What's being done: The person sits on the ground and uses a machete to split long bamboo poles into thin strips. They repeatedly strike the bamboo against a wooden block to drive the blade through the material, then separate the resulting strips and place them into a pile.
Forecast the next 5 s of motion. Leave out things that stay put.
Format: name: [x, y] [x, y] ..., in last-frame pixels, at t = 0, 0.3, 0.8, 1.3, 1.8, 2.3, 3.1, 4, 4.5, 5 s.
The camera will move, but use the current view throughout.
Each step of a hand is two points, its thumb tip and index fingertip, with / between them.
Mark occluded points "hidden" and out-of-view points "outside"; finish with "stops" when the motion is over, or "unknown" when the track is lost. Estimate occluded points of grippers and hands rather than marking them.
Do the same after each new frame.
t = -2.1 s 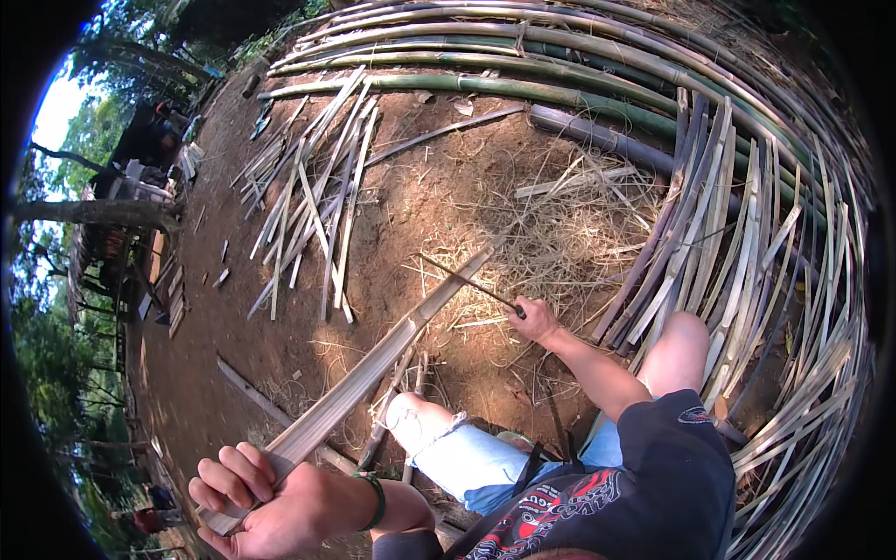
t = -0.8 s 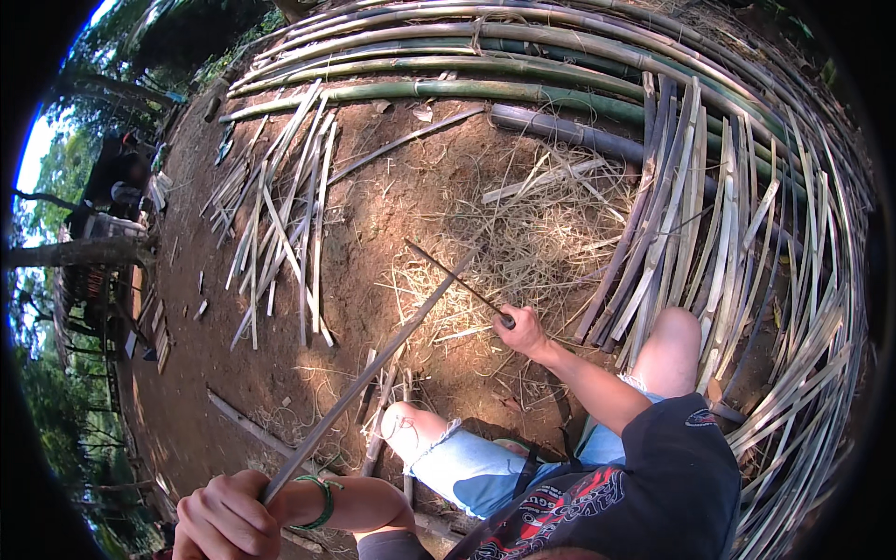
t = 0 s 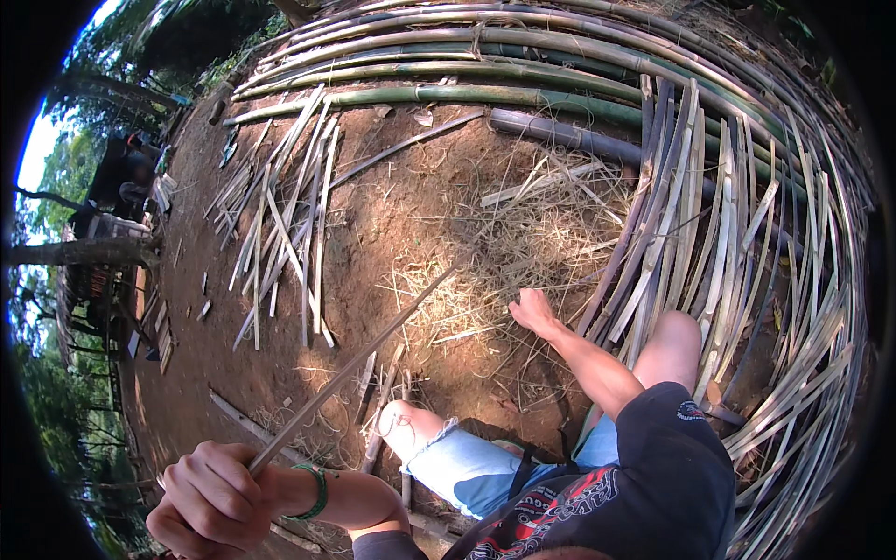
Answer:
machete with curved dark handle: [493, 276] [505, 264] [509, 272] [521, 309] [485, 301] [429, 282] [501, 291] [503, 294] [509, 297] [519, 289]
bamboo strip with dark skin: [357, 360] [364, 360] [327, 337] [273, 282] [300, 243] [306, 204] [328, 201] [262, 301] [208, 353] [267, 279]
left hand: outside/[208, 541] outside/[198, 535] [110, 496]/[141, 445] [58, 317]/[86, 301] [49, 242]/[81, 251] [43, 196]/[93, 135] [37, 178]/[95, 130] [87, 340]/[114, 321] [170, 483]/[175, 462] [384, 379]/[391, 371]
right hand: [516, 305]/[523, 304] [524, 302]/[532, 302] [521, 305]/[533, 303] [521, 333]/[530, 347] [493, 340]/[508, 353] [452, 345]/[472, 359] [514, 300]/[525, 326] [526, 321]/[542, 331] [532, 316]/[550, 333] [539, 313]/[554, 332]

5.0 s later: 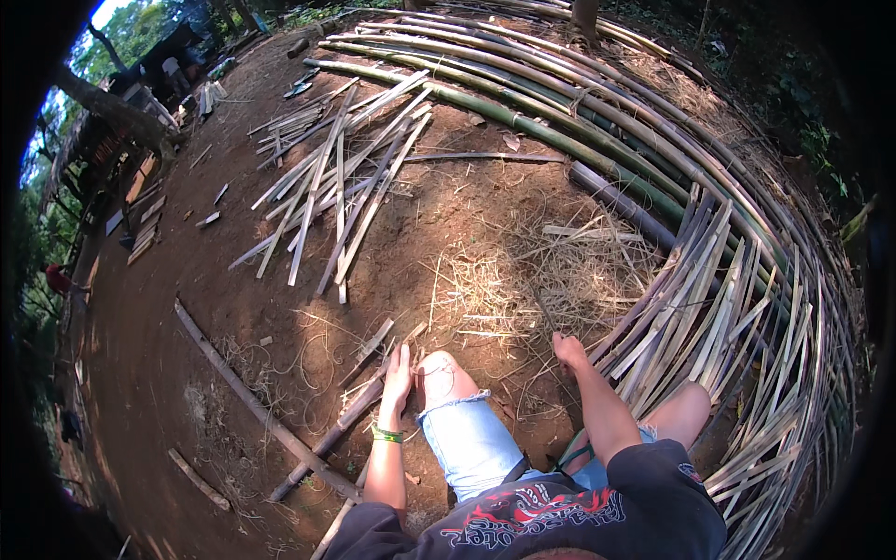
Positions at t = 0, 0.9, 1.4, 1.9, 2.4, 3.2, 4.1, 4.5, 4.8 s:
machete with curved dark handle: [543, 308] [703, 299] [770, 361] [782, 386] [775, 373] [760, 359] [763, 360] [767, 381] [771, 378]
gray-skinned bamboo strip: hidden hidden hidden hidden [653, 326] [657, 328] [687, 299] [623, 261] [616, 258]
left hand: [405, 346]/[405, 344] [461, 271]/[454, 237] [612, 404]/[601, 392] [608, 407]/[598, 400] [615, 385]/[606, 391] [608, 390]/[604, 400] [632, 382]/[626, 392] [597, 333]/[593, 319] [623, 382]/[614, 363]
right hand: [555, 332]/[560, 354] [704, 318]/[695, 342] [763, 401]/[738, 406] [765, 438]/[744, 434] [759, 425]/[736, 424] [748, 409]/[722, 413] [751, 407]/[726, 410] [751, 430]/[729, 427] [752, 433]/[728, 430]

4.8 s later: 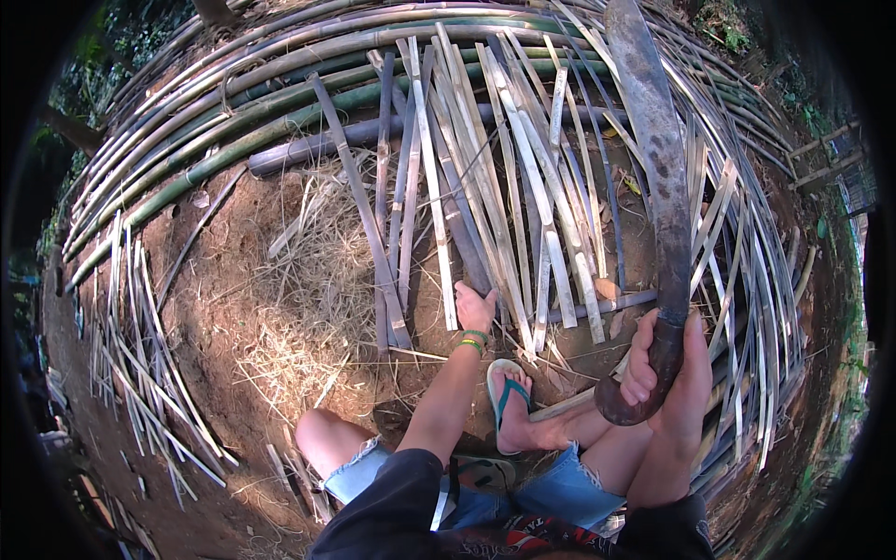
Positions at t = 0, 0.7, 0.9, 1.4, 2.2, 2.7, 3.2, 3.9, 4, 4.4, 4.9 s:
machete with curved dark handle: [666, 196] [689, 198] [680, 201] [649, 183] [457, 148] [319, 182] [274, 204] [277, 178] [302, 166] [490, 95] [648, 141]
gray-skinned bamboo strip: [459, 224] [469, 222] [459, 212] [468, 200] [248, 188] [216, 268] [260, 302] [310, 231] [333, 204] [362, 213] [362, 213]
left hand: [491, 291]/[464, 284] [495, 294]/[476, 288] [492, 290]/[470, 285] [503, 271]/[507, 293] [335, 400]/[329, 414] [324, 435]/[323, 453] [370, 445]/[370, 461] [401, 389]/[396, 403] [408, 352]/[401, 367] [489, 285]/[467, 276] [504, 280]/[493, 270]
right hand: [695, 308]/[647, 335] [714, 307]/[663, 329] [708, 306]/[660, 329] [677, 277]/[637, 306] [488, 207]/[481, 246] [358, 229]/[380, 252] [313, 238]/[338, 255] [310, 232]/[334, 254] [333, 217]/[357, 241] [499, 150]/[497, 182] [650, 191]/[621, 212]

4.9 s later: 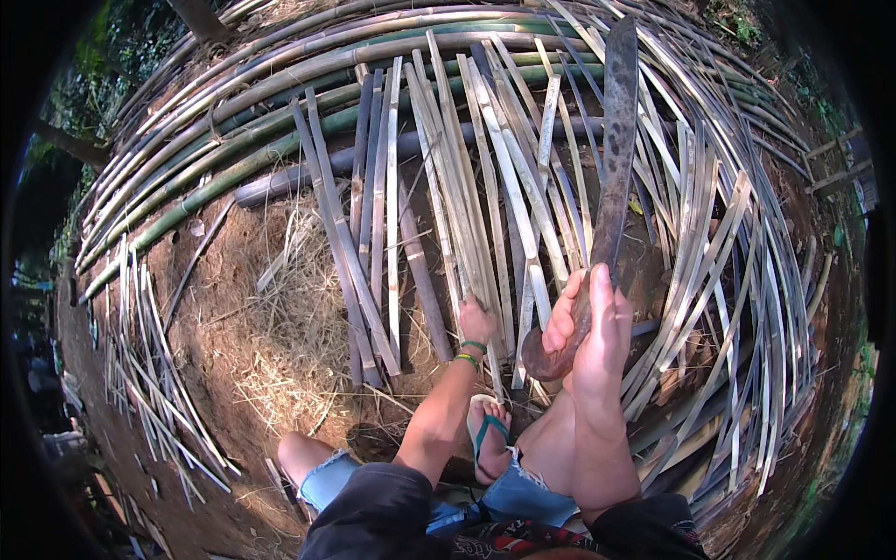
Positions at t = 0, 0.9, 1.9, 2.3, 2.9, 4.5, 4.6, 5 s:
machete with curved dark handle: [613, 196] [745, 323] [780, 365] [781, 382] [772, 394] [163, 343] [165, 346] [192, 390]
gray-green bamboo strip: [448, 224] [425, 235] [404, 235] [404, 235] [404, 235] hidden hidden hidden
bamboo strip with dark skin: hidden hidden [468, 204] [473, 207] [477, 204] [239, 470] [234, 478] [165, 519]
left hand: [486, 311]/[475, 300] [435, 280]/[436, 262] [497, 296]/[483, 281] [488, 286]/[481, 282] [496, 294]/[490, 285] [262, 522]/[262, 487] [248, 531]/[255, 489] outside/[176, 513]
right hand: [608, 267]/[570, 290] [717, 426]/[654, 432] [721, 483]/[661, 481] [720, 493]/[663, 491] [707, 511]/[647, 499] [211, 371]/[243, 379] [217, 373]/[249, 381] [267, 419]/[297, 428]

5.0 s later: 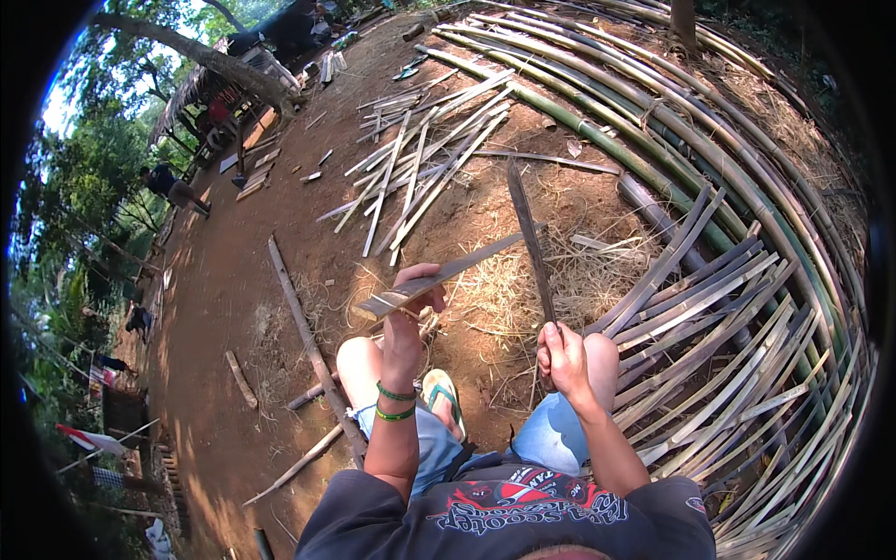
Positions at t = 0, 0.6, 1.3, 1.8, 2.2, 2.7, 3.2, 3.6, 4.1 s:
machete with curved dark handle: [533, 252] [452, 235] [393, 278] [414, 271] [426, 279] [512, 244] [528, 248] [524, 249] [534, 246]
bamboo strip with dark skin: [445, 272] [474, 237] [462, 264] [464, 261] [474, 245] [461, 244] [474, 255] [461, 251] [461, 245]
left hand: [384, 308]/[439, 272] [361, 311]/[385, 262] [356, 338]/[394, 340] [340, 350]/[399, 346] [345, 333]/[370, 315] [319, 319]/[339, 300] [309, 349]/[314, 315] [295, 335]/[299, 306] [283, 320]/[286, 292]
right hand: [549, 324]/[543, 345] [502, 343]/[495, 361] [472, 346]/[485, 358] [480, 337]/[496, 348] [492, 331]/[508, 343] [527, 297]/[533, 315] [534, 305]/[540, 322] [539, 296]/[547, 314] [544, 286]/[551, 305]

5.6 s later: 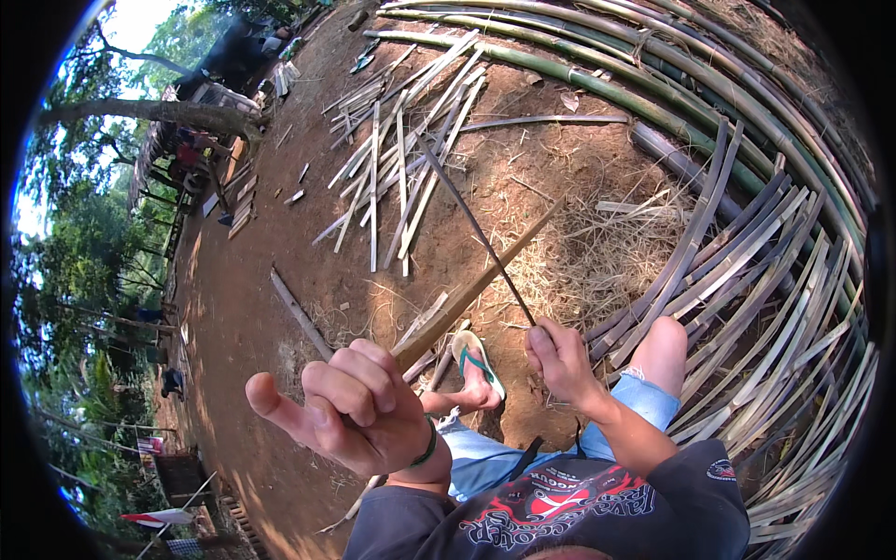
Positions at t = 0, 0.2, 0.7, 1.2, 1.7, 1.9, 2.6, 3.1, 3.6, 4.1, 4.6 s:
machete with curved dark handle: [483, 241] [382, 286] [484, 258] [382, 335] [392, 336] [422, 317] [404, 327] [415, 338] [393, 375] [457, 308] [428, 349]
bamboo strip with dark skin: [469, 294] [526, 315] [512, 316] [505, 336] [524, 325] [510, 322] [494, 327] [517, 319] [518, 314] [487, 313] [492, 306]
left hand: [304, 431]/[231, 381] [393, 502]/[254, 500] [381, 488]/[274, 484] [388, 467]/[317, 466] [391, 500]/[351, 487] [381, 485]/[329, 484] [387, 503]/[375, 492] [405, 486]/[376, 493] [389, 483]/[349, 496] [361, 472]/[330, 475] [346, 474]/[347, 473]
right hand: [528, 331]/[532, 346] [511, 412]/[510, 411] [534, 363]/[537, 380] [499, 432]/[500, 417] [513, 409]/[524, 406] [512, 409]/[517, 406] [518, 430]/[512, 415] [526, 424]/[531, 409] [526, 418]/[533, 411] [526, 390]/[543, 398] [534, 377]/[545, 385]

